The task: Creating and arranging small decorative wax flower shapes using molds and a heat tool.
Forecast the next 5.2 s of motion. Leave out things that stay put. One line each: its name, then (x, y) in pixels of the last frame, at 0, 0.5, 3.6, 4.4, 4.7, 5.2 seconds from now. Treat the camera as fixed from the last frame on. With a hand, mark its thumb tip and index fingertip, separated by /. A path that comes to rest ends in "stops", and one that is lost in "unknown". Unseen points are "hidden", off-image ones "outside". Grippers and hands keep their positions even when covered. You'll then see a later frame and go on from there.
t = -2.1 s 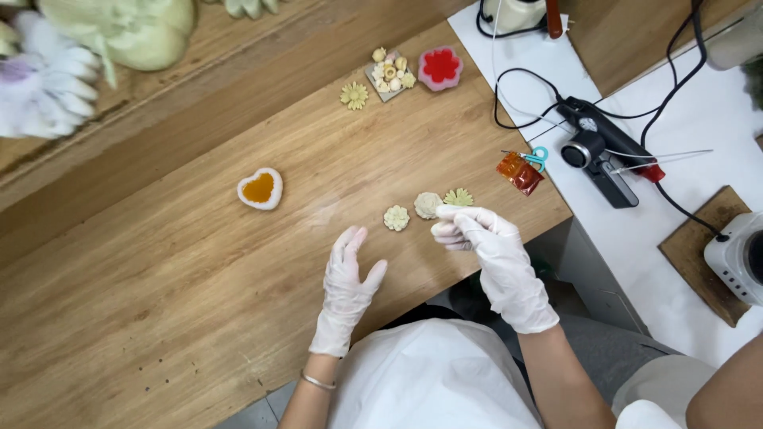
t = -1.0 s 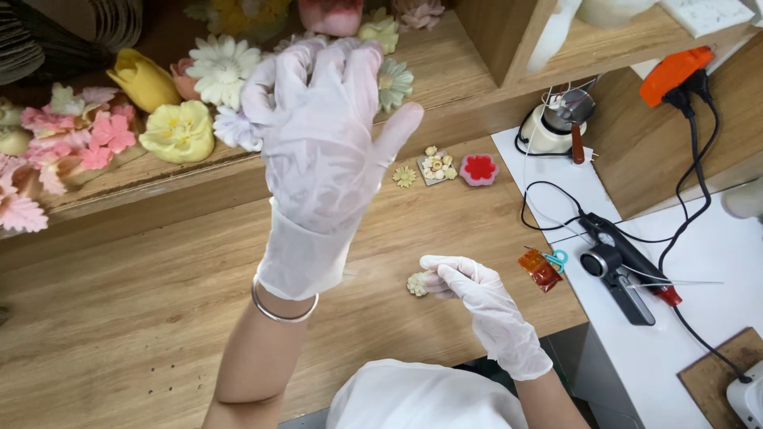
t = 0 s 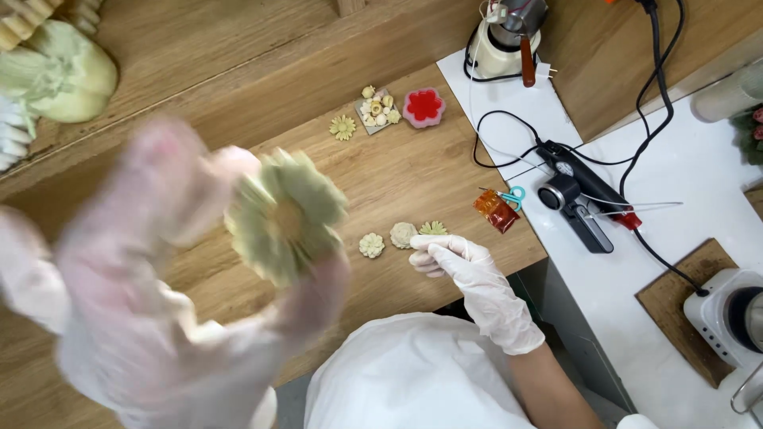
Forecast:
sage green wax daisy: (328, 162) (412, 257) (424, 206) stops
pink wax rose: outside outside outside outside (417, 186) (414, 230)
right hand: (433, 248)/(415, 244) (444, 229)/(413, 227) (686, 323)/(627, 329) (515, 194)/(470, 202) (479, 193)/(438, 174) (449, 215)/(426, 212)

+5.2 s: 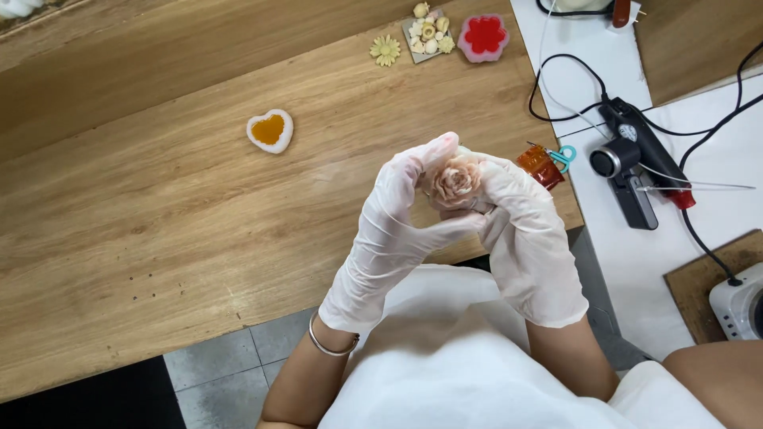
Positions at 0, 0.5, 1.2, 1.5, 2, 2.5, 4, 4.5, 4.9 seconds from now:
pink wax rose: (454, 181) (448, 177) (418, 211) (422, 209) (498, 168) (480, 181) (487, 156) stops
left hand: (479, 219)/(443, 140) (456, 211)/(429, 152) (428, 231)/(408, 200) (422, 233)/(401, 198) (398, 235)/(385, 200) (397, 237)/(387, 207) (402, 230)/(388, 200) (497, 232)/(492, 232) (478, 228)/(459, 224)
right hand: (498, 171)/(471, 163) (488, 168)/(463, 168) (418, 207)/(408, 198) (419, 211)/(410, 190) (496, 164)/(498, 151) (474, 182)/(485, 164) (637, 147)/(552, 86) (536, 136)/(499, 87) (468, 122)/(418, 120)

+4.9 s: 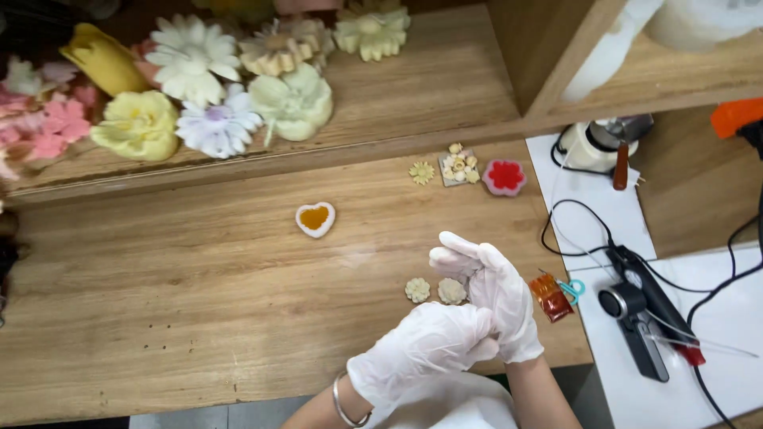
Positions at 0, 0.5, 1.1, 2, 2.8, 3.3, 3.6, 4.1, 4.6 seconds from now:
yellow wax daisy: (372, 30) (372, 30) (408, 8) (415, 326) (462, 235) (433, 248) (449, 253) stops
tan wax daisy: (284, 46) (284, 46) (284, 46) (284, 46) (284, 46) (284, 46) (284, 46) (284, 46) outside
left hand: (490, 343)/(474, 336) (422, 33)/outside (423, 22)/(348, 3) (438, 348)/(394, 310) (385, 349)/(357, 324) (389, 359)/(365, 338) (367, 328)/(337, 301) (368, 24)/outside (391, 30)/outside
right hand: (486, 248)/(444, 238) (443, 266)/(413, 267) (463, 268)/(439, 269) (443, 307)/(413, 309) (466, 228)/(467, 217) (432, 241)/(431, 234) (460, 242)/(459, 239) (461, 278)/(454, 272) (466, 305)/(461, 305)

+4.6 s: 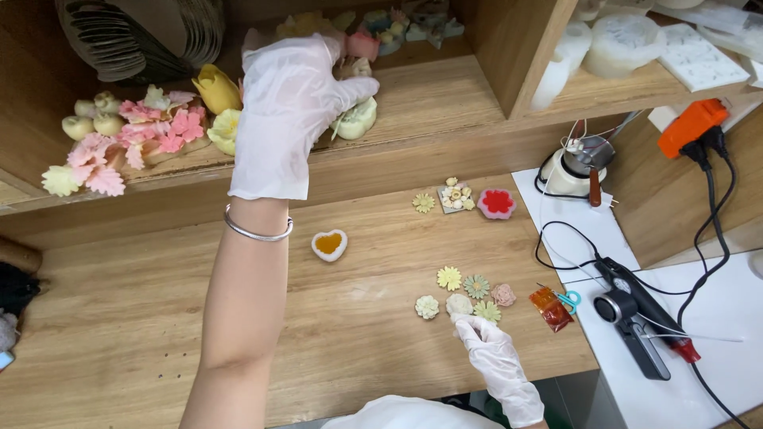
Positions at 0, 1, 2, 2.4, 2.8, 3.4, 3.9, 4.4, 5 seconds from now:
tan wax daisy: (354, 69) (471, 288) (463, 275) (490, 265) (495, 274) stops
pale green round wax blossom: (355, 117) (355, 117) (355, 117) (355, 117) (355, 117) (355, 117) (355, 117) (362, 135) (414, 328)
left hand: (375, 89)/(346, 64) (486, 321)/(469, 259) (449, 284)/(445, 270) (408, 321)/(406, 304) (418, 324)/(416, 308) (417, 325)/(418, 303) (343, 182)/(296, 143) (379, 169)/(340, 116) (428, 350)/(403, 299)
right hand: (460, 325)/(456, 326) (510, 304)/(476, 282) (478, 278)/(471, 264) (498, 260)/(498, 254) (497, 265)/(497, 263) (524, 310)/(516, 304) (448, 322)/(440, 313) (429, 340)/(426, 320) (405, 360)/(425, 317)

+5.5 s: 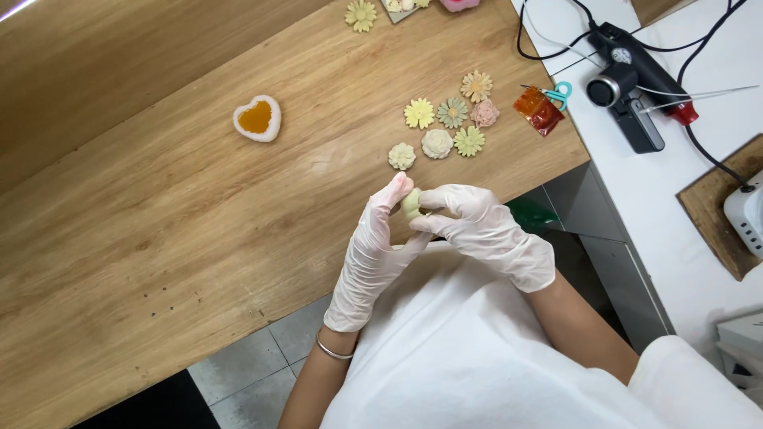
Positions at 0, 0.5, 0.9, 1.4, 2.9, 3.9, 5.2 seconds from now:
yellow wax daisy: (418, 113) (418, 113) (418, 113) (418, 113) (418, 113) (241, 237) (94, 238)
pale green round wax blossom: (412, 205) (430, 201) (446, 191) (465, 94) (389, 151) (325, 170) (114, 224)
left hand: (429, 229)/(401, 174) (440, 218)/(409, 163) (459, 214)/(415, 160) (441, 217)/(404, 176) (380, 242)/(345, 200) (267, 236)/(239, 229) (122, 296)/(75, 296)
right hand: (418, 226)/(419, 206) (443, 187)/(438, 180) (461, 182)/(438, 160) (472, 92)/(468, 79) (393, 151)/(392, 130) (324, 182)/(331, 148) (273, 221)/(281, 191)

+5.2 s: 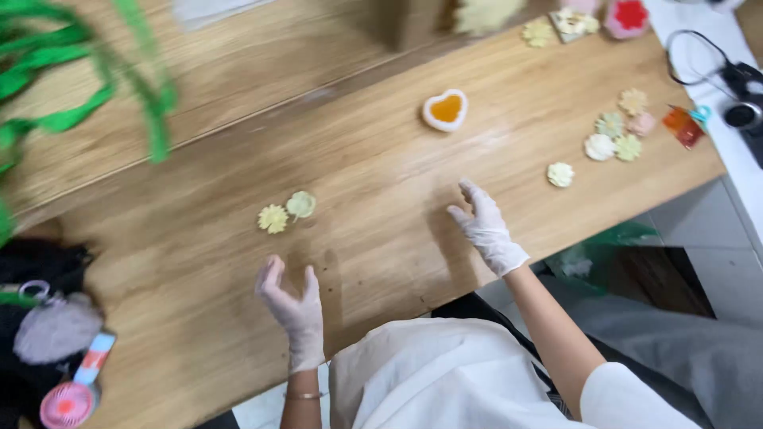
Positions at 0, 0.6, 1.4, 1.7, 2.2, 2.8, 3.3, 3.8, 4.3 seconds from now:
small cream wax flower: (559, 174) (559, 174) (501, 187) (362, 171) (345, 184) stops
white wax rose: (598, 147) (598, 147) (595, 154) (544, 179) (419, 209) (386, 165) (372, 170) stops
yellow-green wax daisy: (627, 147) (627, 147) (627, 147) (627, 147) (627, 147) (627, 147) (627, 147) (630, 148) (575, 172)
left hand: (311, 269)/(278, 262) (571, 206)/(580, 170) (511, 200)/(494, 179) (372, 183)/(357, 156) (354, 209)/(330, 168) (314, 338)/(288, 317) (353, 298)/(347, 282) (438, 275)/(432, 260) (472, 273)/(463, 264)
right hand: (450, 210)/(464, 181) (597, 158)/(631, 145) (581, 162)/(607, 154) (530, 191)/(550, 180) (412, 231)/(428, 196) (374, 184)/(400, 153) (532, 177)/(575, 157) (612, 158)/(659, 144) (563, 179)/(570, 168)

